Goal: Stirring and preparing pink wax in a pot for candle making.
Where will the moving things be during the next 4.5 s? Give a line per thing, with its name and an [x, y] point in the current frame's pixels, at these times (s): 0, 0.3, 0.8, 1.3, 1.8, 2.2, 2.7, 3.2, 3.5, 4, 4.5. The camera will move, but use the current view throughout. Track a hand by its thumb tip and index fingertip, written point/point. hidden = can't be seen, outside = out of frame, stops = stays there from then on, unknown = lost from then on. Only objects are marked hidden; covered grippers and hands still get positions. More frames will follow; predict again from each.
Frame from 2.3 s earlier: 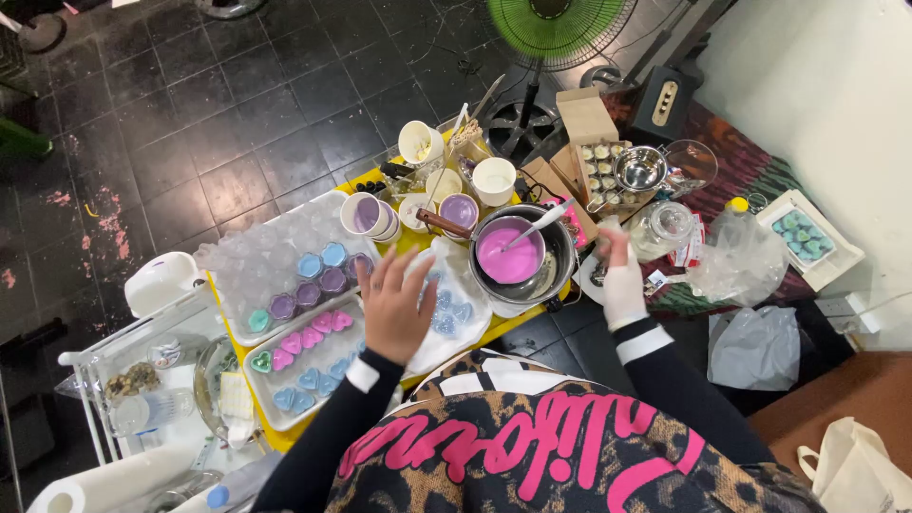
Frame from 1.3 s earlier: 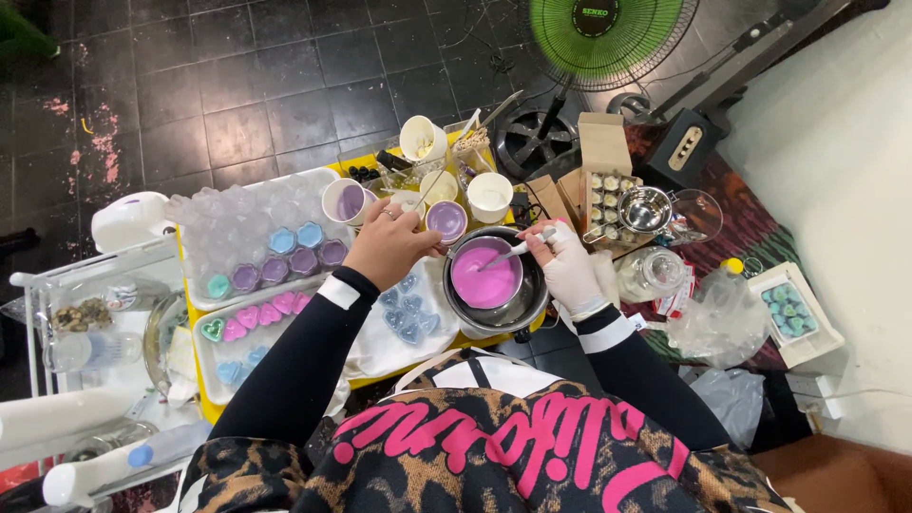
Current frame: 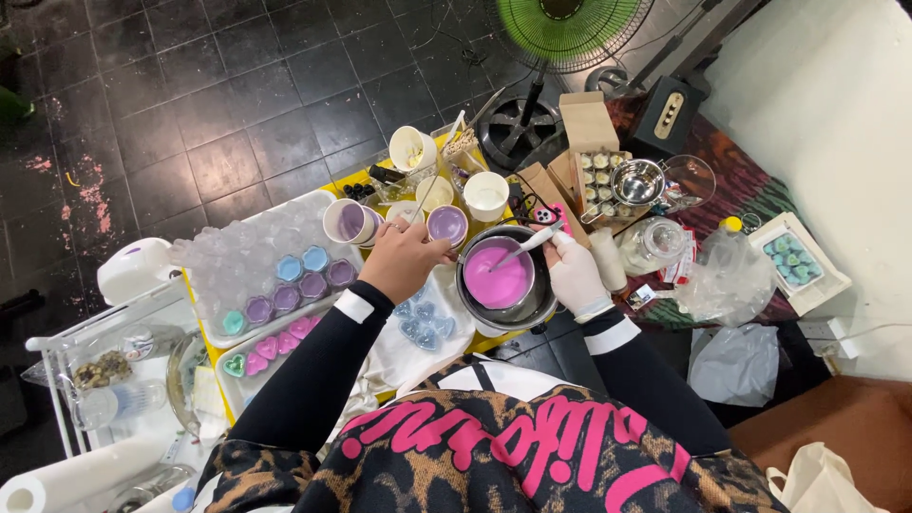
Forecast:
metal stirring utensil with white handle: [527, 245] [529, 245] [528, 238] [517, 244] [512, 239] [514, 238] [509, 238] [510, 243] [502, 249] [524, 243] [541, 256]
left hand: [443, 258]/[442, 253] [443, 259]/[444, 252] [439, 263]/[441, 256] [448, 294]/[442, 286] [446, 297]/[441, 281] [452, 296]/[443, 285] [454, 298]/[444, 293] stops
right hand: [544, 244]/[532, 228] [545, 244]/[533, 229] [546, 243]/[539, 226] [539, 256]/[528, 222] [517, 234]/[513, 215] [518, 228]/[516, 223] [512, 225]/[513, 221] [511, 235]/[511, 232] [499, 246]/[500, 242] [528, 241]/[526, 234] [548, 257]/[551, 247]

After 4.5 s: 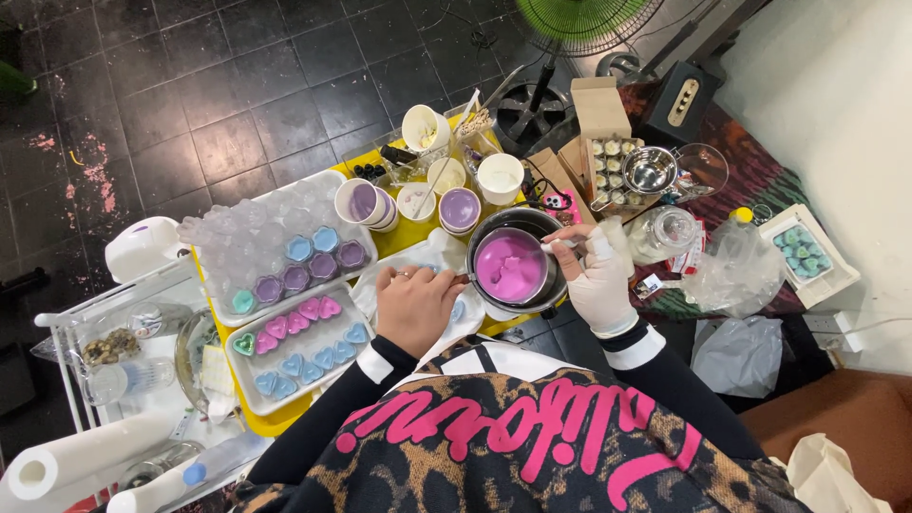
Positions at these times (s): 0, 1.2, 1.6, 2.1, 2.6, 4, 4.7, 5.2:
metal stirring utensil with white handle: [547, 247] [537, 261] [520, 270] [536, 248] [533, 251] [514, 261] [529, 247] [517, 237]
right hand: [555, 247]/[557, 237] [534, 258]/[538, 253] [513, 273]/[517, 268] [536, 234]/[540, 235] [532, 251]/[535, 245] [509, 258]/[511, 252] [528, 249]/[530, 243] [515, 229]/[519, 225]

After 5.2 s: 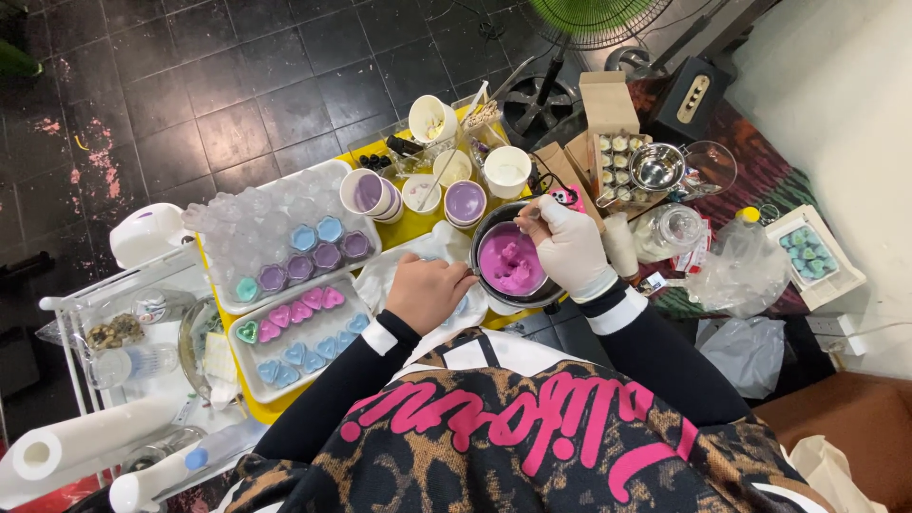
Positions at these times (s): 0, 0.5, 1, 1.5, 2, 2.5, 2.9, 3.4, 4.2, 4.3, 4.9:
metal stirring utensil with white handle: [523, 228] [529, 220] [503, 275] [547, 234] [546, 236] [544, 239] [503, 273] [542, 249] [545, 229] [544, 238] [538, 242]
right hand: [521, 220]/[525, 216] [527, 207]/[531, 206] [514, 289]/[501, 281] [547, 224]/[552, 219] [553, 213]/[557, 213] [547, 224]/[549, 225] [511, 295]/[497, 281] [546, 254]/[545, 244] [545, 217]/[550, 216] [540, 227]/[543, 223] [551, 252]/[544, 242]

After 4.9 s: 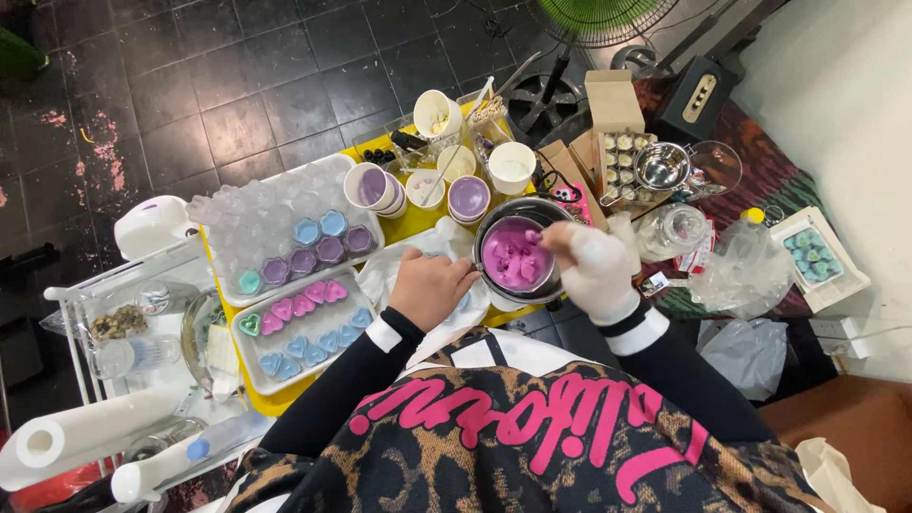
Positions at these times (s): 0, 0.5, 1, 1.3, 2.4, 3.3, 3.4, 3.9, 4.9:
metal stirring utensil with white handle: [540, 238] [533, 223] [530, 220] [537, 220] [549, 234] [555, 234] [547, 234] [521, 234] [542, 226]
right hand: [553, 248]/[546, 238] [541, 219]/[538, 210] [534, 209]/[532, 204] [539, 207]/[542, 205] [552, 226]/[556, 221] [562, 232]/[566, 227] [554, 237]/[557, 229] [537, 236]/[518, 233] [544, 224]/[547, 200]

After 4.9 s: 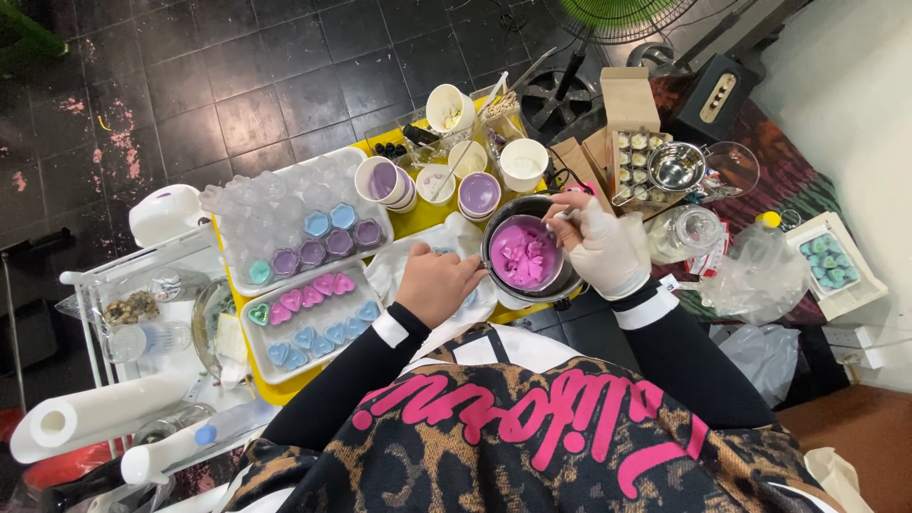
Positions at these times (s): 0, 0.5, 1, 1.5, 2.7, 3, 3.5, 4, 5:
metal stirring utensil with white handle: [550, 225] [547, 225] [544, 225] [540, 228] [556, 250] [563, 254] [563, 257] [517, 272] [540, 256]
right hand: [552, 223]/[556, 199] [568, 217]/[558, 218] [545, 211]/[539, 213] [543, 212]/[538, 216] [561, 239]/[563, 244] [579, 237]/[574, 245] [583, 243]/[574, 250] [510, 280]/[513, 276] [540, 254]/[542, 250]

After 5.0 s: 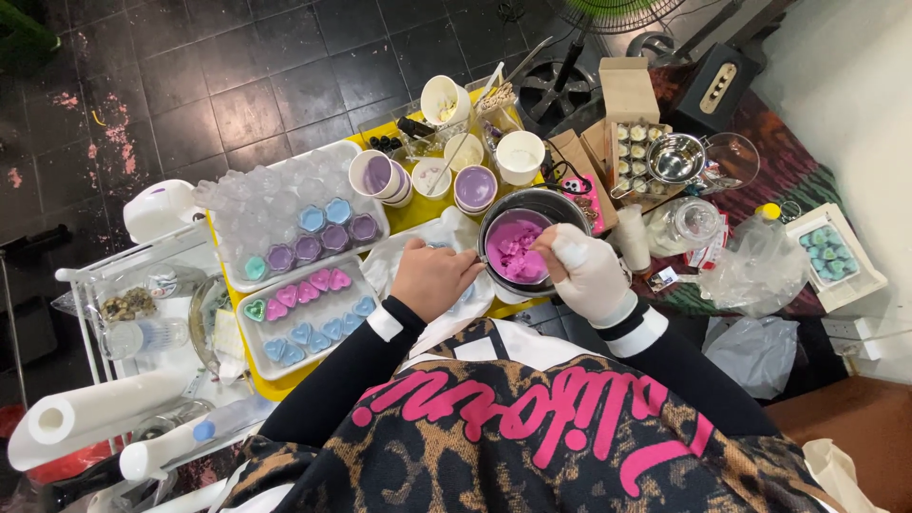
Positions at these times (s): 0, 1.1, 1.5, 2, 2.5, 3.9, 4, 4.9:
small metal wax pot with wooden handle: [520, 247] [520, 244] [519, 247] [521, 246] [521, 247] [523, 247] [522, 246] [536, 260]
metal stirring utensil with white handle: [539, 249] [504, 269] [533, 231] [559, 238] [559, 259] [561, 295] [559, 290] [588, 257]
left hand: [480, 268]/[468, 266] [478, 267]/[467, 267] [480, 267]/[468, 266] [481, 265]/[469, 266] [481, 266]/[469, 265] [480, 265]/[469, 266] [481, 264]/[468, 267] [499, 286]/[483, 290]
right hand: [539, 247]/[541, 243] [503, 285]/[497, 282] [536, 239]/[534, 234] [579, 212]/[556, 232] [591, 225]/[567, 252] [595, 301]/[571, 310] [593, 295]/[570, 305] [654, 248]/[613, 263]

